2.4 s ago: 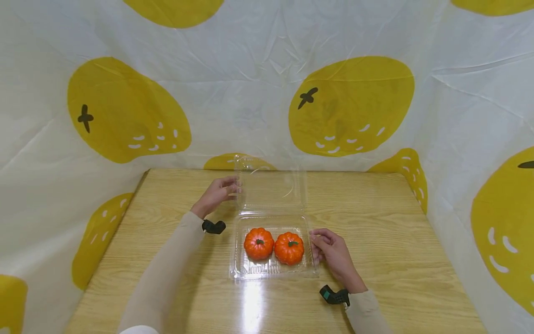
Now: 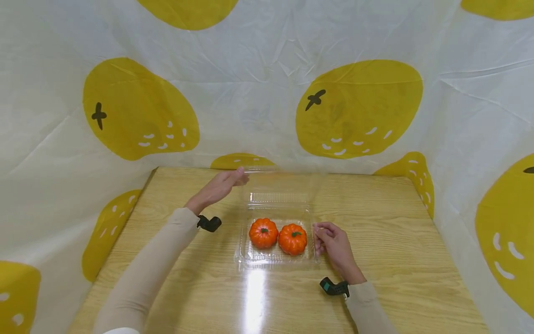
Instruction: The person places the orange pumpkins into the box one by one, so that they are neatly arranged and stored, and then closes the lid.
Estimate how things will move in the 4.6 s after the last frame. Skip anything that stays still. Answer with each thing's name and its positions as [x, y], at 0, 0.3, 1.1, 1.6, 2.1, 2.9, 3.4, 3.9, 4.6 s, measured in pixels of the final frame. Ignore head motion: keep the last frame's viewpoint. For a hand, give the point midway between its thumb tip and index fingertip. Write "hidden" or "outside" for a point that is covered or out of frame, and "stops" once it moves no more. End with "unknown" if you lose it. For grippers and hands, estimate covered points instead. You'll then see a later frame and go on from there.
clear plastic clamshell box: [279, 221] [278, 223] [279, 229] stops
left hand: [251, 173] [248, 173] [260, 197] [258, 204] [257, 212] [256, 224] [256, 230] [255, 230] [246, 221]
right hand: [320, 228] [319, 229] [320, 229] [320, 230] [320, 229] [326, 236] [325, 249] [319, 260] [317, 261]

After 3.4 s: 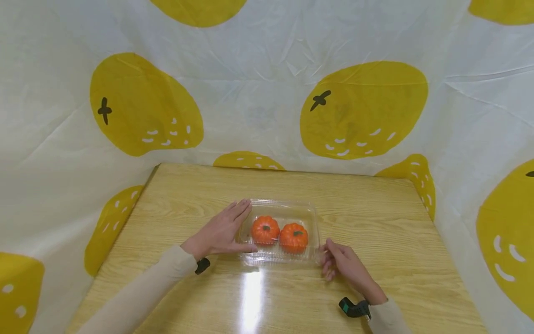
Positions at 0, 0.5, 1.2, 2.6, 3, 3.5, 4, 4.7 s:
left hand: [259, 228] [259, 228] [249, 219] [243, 249] [244, 257] stops
right hand: [328, 248] [321, 259] stops

